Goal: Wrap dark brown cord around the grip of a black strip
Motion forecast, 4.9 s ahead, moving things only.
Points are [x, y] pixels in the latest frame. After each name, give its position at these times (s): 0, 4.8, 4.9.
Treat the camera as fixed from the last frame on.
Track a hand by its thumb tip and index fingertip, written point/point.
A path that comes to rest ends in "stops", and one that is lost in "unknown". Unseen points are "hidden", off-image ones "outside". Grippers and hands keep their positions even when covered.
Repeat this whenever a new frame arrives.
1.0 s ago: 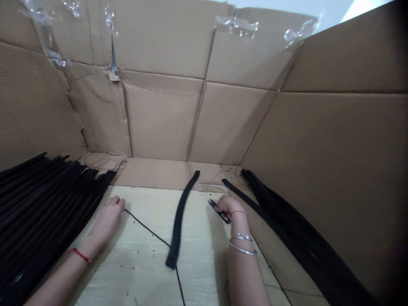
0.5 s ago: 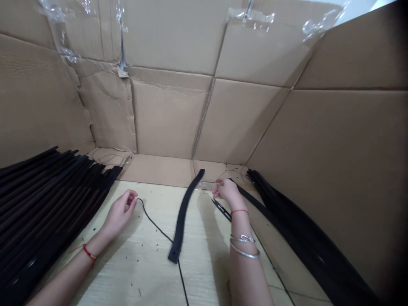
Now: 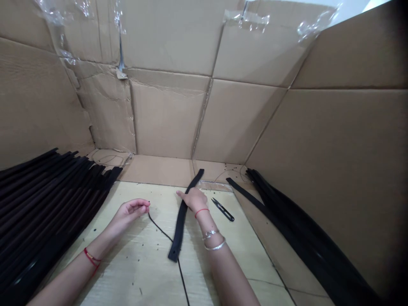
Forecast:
dark brown cord: [167, 236] outside outside
left hand: [147, 207]/[149, 205] [160, 173]/[158, 185] [160, 171]/[159, 186]
right hand: [181, 192]/[186, 195] [336, 295]/[322, 292] [293, 283]/[281, 294]

